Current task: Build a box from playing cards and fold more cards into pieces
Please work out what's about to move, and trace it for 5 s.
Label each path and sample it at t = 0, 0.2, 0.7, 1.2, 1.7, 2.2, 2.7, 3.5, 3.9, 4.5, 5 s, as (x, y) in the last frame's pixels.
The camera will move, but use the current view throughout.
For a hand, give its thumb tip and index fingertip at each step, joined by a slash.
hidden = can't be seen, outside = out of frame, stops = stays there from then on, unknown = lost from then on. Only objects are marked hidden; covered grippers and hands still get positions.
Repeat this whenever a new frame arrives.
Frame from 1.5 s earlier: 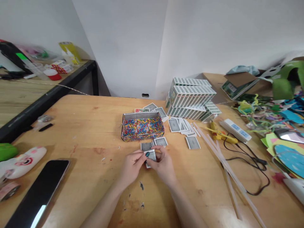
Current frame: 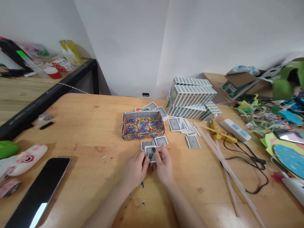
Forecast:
folded playing-card square: (151, 154) (151, 154) (149, 151) (148, 150) (148, 148) (149, 148) (148, 149) (150, 153) (150, 154) (150, 156) (150, 158)
left hand: (148, 158)/(147, 163) (148, 158)/(148, 162) (148, 156)/(148, 160) (144, 153)/(146, 152) (146, 155)/(144, 142) (146, 156)/(145, 143) (145, 156)/(146, 145) (146, 159)/(148, 148) (147, 159)/(148, 150) (147, 153)/(146, 152) (147, 154)/(148, 156)
right hand: (155, 150)/(155, 155) (156, 150)/(155, 155) (156, 149)/(154, 150) (155, 150)/(157, 145) (155, 149)/(156, 152) (156, 149)/(157, 153) (155, 149)/(157, 148) (154, 149)/(153, 151) (154, 150)/(151, 151) (154, 150)/(153, 155) (154, 151)/(155, 157)

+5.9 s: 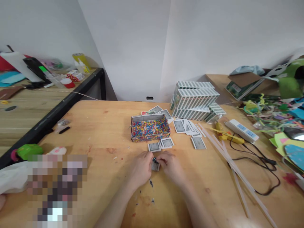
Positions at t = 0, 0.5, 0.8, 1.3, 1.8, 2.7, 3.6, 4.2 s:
folded playing-card square: (155, 165) (154, 162) (155, 158) (152, 160) (153, 161) (155, 157) (156, 152) (155, 156)
left hand: (149, 161)/(153, 163) (154, 154)/(153, 155) (153, 152)/(151, 155) (148, 154)/(147, 158) (149, 154)/(148, 160) (152, 154)/(149, 163) (155, 155)/(153, 160) (153, 156)/(152, 160)
right hand: (160, 159)/(155, 163) (157, 160)/(157, 162) (157, 159)/(160, 160) (153, 162)/(157, 164) (153, 165)/(158, 164) (156, 160)/(160, 161) (157, 156)/(161, 159) (161, 156)/(157, 154)

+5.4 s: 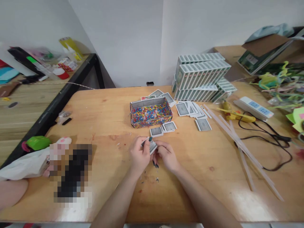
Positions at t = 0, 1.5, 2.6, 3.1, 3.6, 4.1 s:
folded playing-card square: (152, 147) (157, 140) (159, 140) (158, 139) (159, 136) (153, 139)
left hand: (148, 140)/(149, 142) (153, 145)/(157, 139) (154, 145)/(157, 141) (154, 143)/(156, 140) (154, 142)/(155, 139) (148, 134)/(150, 141)
right hand: (156, 151)/(153, 153) (164, 139)/(157, 138) (164, 137)/(159, 137) (163, 137)/(158, 137) (165, 133)/(162, 134) (160, 137)/(159, 138)

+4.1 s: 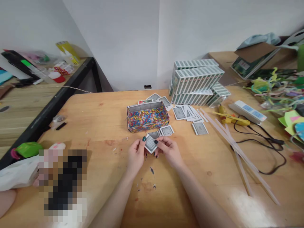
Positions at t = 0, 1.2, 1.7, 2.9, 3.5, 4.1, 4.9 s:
folded playing-card square: (151, 144) (154, 145) (155, 147) (152, 134) stops
three of diamonds playing card: hidden hidden hidden hidden (179, 113) (181, 113) (152, 134)
black clubs playing card: hidden hidden hidden hidden hidden (184, 110) (157, 132)
left hand: (145, 140)/(147, 146) (149, 146)/(152, 142) (150, 146)/(150, 155) (144, 141)/(145, 136) (145, 140)/(147, 136) (146, 141)/(148, 137) (145, 141)/(144, 130)
right hand: (157, 142)/(156, 143) (154, 145)/(155, 148) (155, 142)/(157, 150) (181, 124)/(193, 116) (178, 117)/(186, 112) (181, 118)/(188, 111) (166, 139)/(159, 139)

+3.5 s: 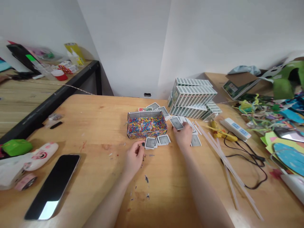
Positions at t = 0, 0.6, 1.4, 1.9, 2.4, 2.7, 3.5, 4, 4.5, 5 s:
three of diamonds playing card: (177, 124) (179, 124) (151, 142) (138, 144) (145, 153) (149, 153) (152, 151) (153, 154) stops
black clubs playing card: hidden (182, 121) (157, 140) (154, 149) (155, 151) (156, 156) (146, 145) (147, 146) stops
left hand: (143, 147)/(145, 143) (144, 148)/(146, 144) (145, 148)/(143, 138) (133, 141)/(131, 141) (141, 145)/(140, 144) (145, 149)/(145, 143) (150, 154)/(150, 148) (148, 150)/(151, 148) (151, 153)/(152, 150) (148, 151)/(150, 151)
right hand: (175, 128)/(183, 123) (178, 128)/(185, 122) (165, 148)/(157, 147) (159, 149)/(157, 155) (156, 161)/(154, 146) (155, 159)/(150, 156) (155, 156)/(155, 158) (156, 154)/(159, 148) (158, 152)/(157, 152) (157, 152)/(155, 155)

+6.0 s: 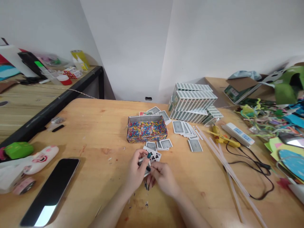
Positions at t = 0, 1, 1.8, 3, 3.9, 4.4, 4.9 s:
three of diamonds playing card: (146, 166) (151, 162) (149, 166) stops
left hand: (147, 157)/(148, 155) (147, 158)/(150, 159) (152, 158)/(153, 162) (149, 157)/(149, 162) (147, 158)/(144, 168) (150, 157)/(150, 154) (148, 156)/(148, 154)
right hand: (148, 166)/(150, 176) (149, 164)/(149, 173) (151, 165)/(149, 175) (153, 164)/(150, 174) (152, 165)/(149, 174) (152, 163)/(152, 174) (153, 160)/(153, 164)

